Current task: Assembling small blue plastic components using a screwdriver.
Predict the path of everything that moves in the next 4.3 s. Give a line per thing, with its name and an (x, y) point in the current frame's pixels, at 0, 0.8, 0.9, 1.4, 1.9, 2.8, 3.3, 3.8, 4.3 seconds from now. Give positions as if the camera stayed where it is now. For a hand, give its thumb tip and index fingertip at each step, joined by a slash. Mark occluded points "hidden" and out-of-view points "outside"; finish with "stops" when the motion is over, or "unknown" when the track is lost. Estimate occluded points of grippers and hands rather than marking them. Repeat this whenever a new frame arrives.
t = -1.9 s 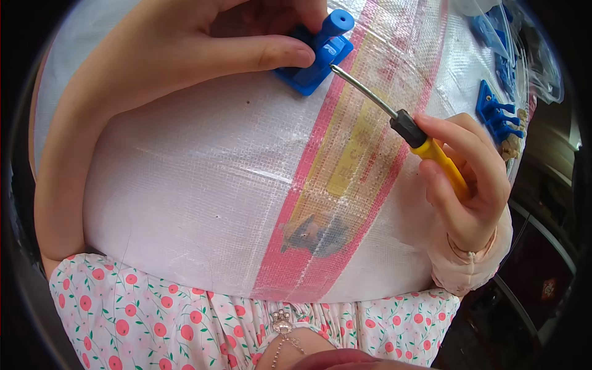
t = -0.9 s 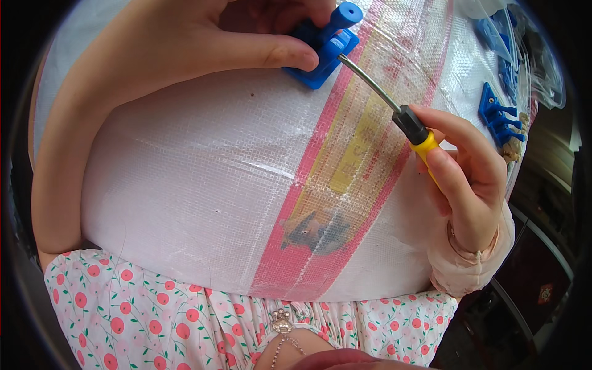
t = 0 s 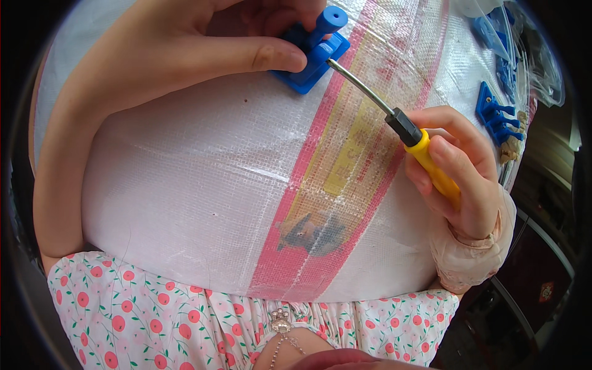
blue plastic bracket assembly: (313, 51) (311, 55) (312, 57) (313, 58) (311, 67) (298, 55) stops
left hand: (294, 84)/(285, 49) (292, 76)/(293, 50) (288, 74)/(292, 47) (295, 91)/(325, 47) (291, 100)/(303, 53) (282, 92)/(290, 48) unknown
right hand: (437, 140)/(398, 122) (424, 158)/(401, 123) (422, 160)/(399, 126) (422, 161)/(421, 116) (416, 157)/(418, 119) (409, 154)/(393, 132) (409, 157)/(389, 131) (407, 157)/(393, 128) (407, 160)/(393, 127)

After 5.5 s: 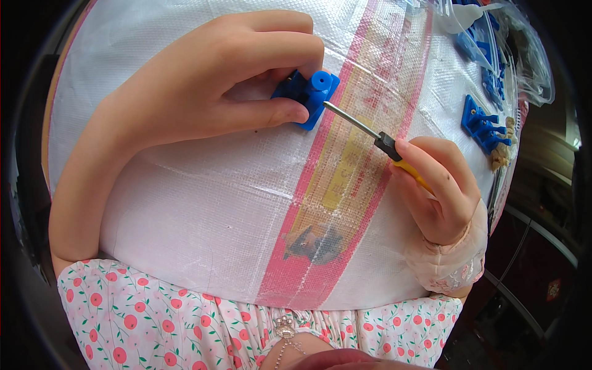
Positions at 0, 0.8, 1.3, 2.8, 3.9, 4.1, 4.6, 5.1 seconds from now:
yellow and black screwdriver: (388, 146) (387, 147) (386, 145) (393, 145) (397, 137) stops
left hand: (293, 117)/(302, 84) (292, 120)/(300, 84) (291, 120)/(300, 84) (296, 123)/(299, 91) stops
right hand: (395, 171)/(398, 142) (394, 177)/(391, 144) (397, 178)/(387, 143) (403, 168)/(425, 157) (408, 157)/(428, 137) (411, 156)/(423, 137) (410, 154)/(419, 134) (412, 159)/(426, 144)

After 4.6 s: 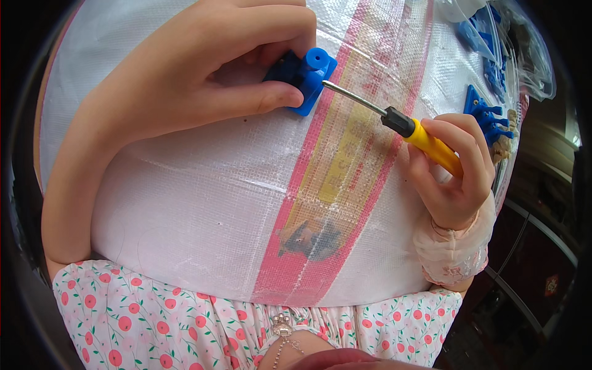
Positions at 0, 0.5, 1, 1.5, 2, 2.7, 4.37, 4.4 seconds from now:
blue plastic bracket assembly: (302, 79) (303, 79) (301, 80) (301, 77) (302, 76) (304, 76) (290, 89) (290, 89)
yellow and black screwdriver: (399, 123) (399, 128) (394, 131) (396, 128) (397, 126) (400, 123) (383, 138) (383, 138)
left hand: (294, 112)/(300, 70) (293, 113)/(298, 72) (291, 114)/(294, 76) (289, 111)/(292, 69) (295, 111)/(295, 71) (296, 110)/(296, 71) (253, 80)/(275, 69) (252, 81)/(274, 68)
right hand: (413, 144)/(423, 123) (415, 149)/(430, 134) (407, 162)/(423, 138) (406, 157)/(423, 141) unknown

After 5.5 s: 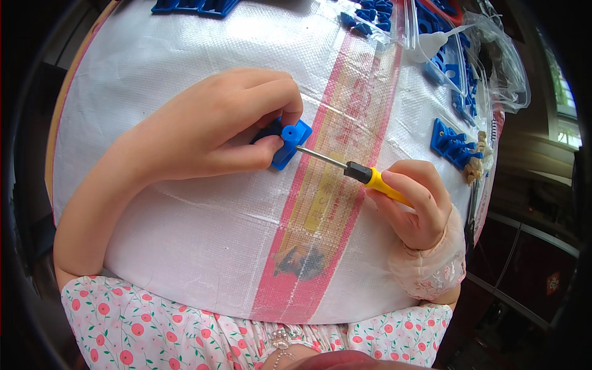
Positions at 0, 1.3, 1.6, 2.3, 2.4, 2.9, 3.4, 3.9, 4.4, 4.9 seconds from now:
blue plastic bracket assembly: (286, 141) (286, 132) (287, 131) (291, 128) stops
yellow and black screwdriver: (359, 173) (360, 166) (361, 166) (362, 167) (363, 168) (361, 164) stops
left hand: (263, 139)/(275, 123) (269, 148)/(282, 118) (277, 151)/(284, 119) (271, 143)/(298, 118) (272, 142)/(299, 117) (271, 141)/(297, 115) (273, 140)/(297, 114) (272, 140)/(297, 112) (270, 140)/(295, 112) (271, 124)/(294, 108)
right hand: (370, 194)/(383, 170) (371, 194)/(384, 185) (372, 196)/(391, 198) (373, 186)/(386, 180) (374, 187)/(386, 180) (373, 186)/(376, 175) (380, 180)/(390, 164) (376, 185)/(384, 171) (378, 179)/(385, 161) (376, 181)/(384, 164)

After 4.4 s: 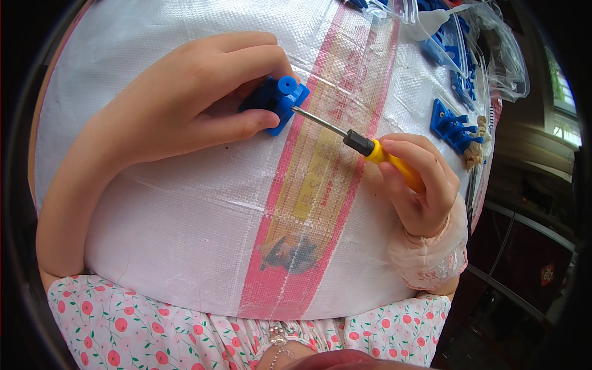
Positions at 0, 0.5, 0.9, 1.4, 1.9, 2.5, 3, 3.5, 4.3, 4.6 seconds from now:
blue plastic bracket assembly: (278, 103) (281, 102) (281, 102) (281, 95) (263, 103) (277, 100) stops
left hand: (259, 119)/(286, 87) (259, 101)/(285, 83) (256, 93)/(268, 83) (258, 83)/(260, 81) (243, 96)/(256, 84) (255, 95)/(258, 86) (254, 94)/(268, 84) (260, 100)/(263, 91) (254, 96)/(263, 88) (247, 94)/(262, 87)
right hand: (376, 162)/(385, 142) (374, 165)/(384, 145) (375, 165)/(381, 147) (368, 165)/(377, 148) (369, 168)/(379, 151) (370, 168)/(384, 154) (369, 170)/(382, 153) (368, 171)/(380, 155) (372, 174)/(378, 161) (371, 171)/(382, 155)

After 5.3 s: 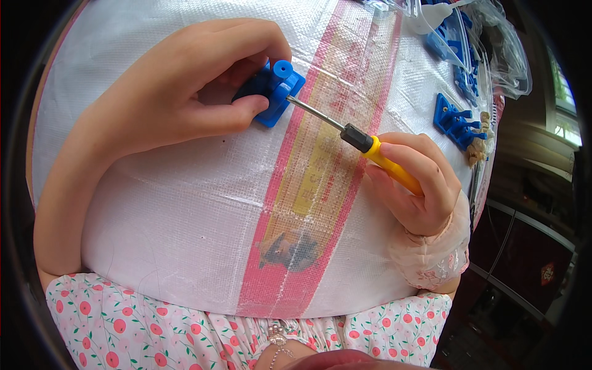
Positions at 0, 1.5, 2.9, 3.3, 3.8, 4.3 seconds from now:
left hand: (237, 98)/(266, 75) (241, 102)/(283, 81) (235, 86)/(271, 77) (239, 82)/(275, 75) stops

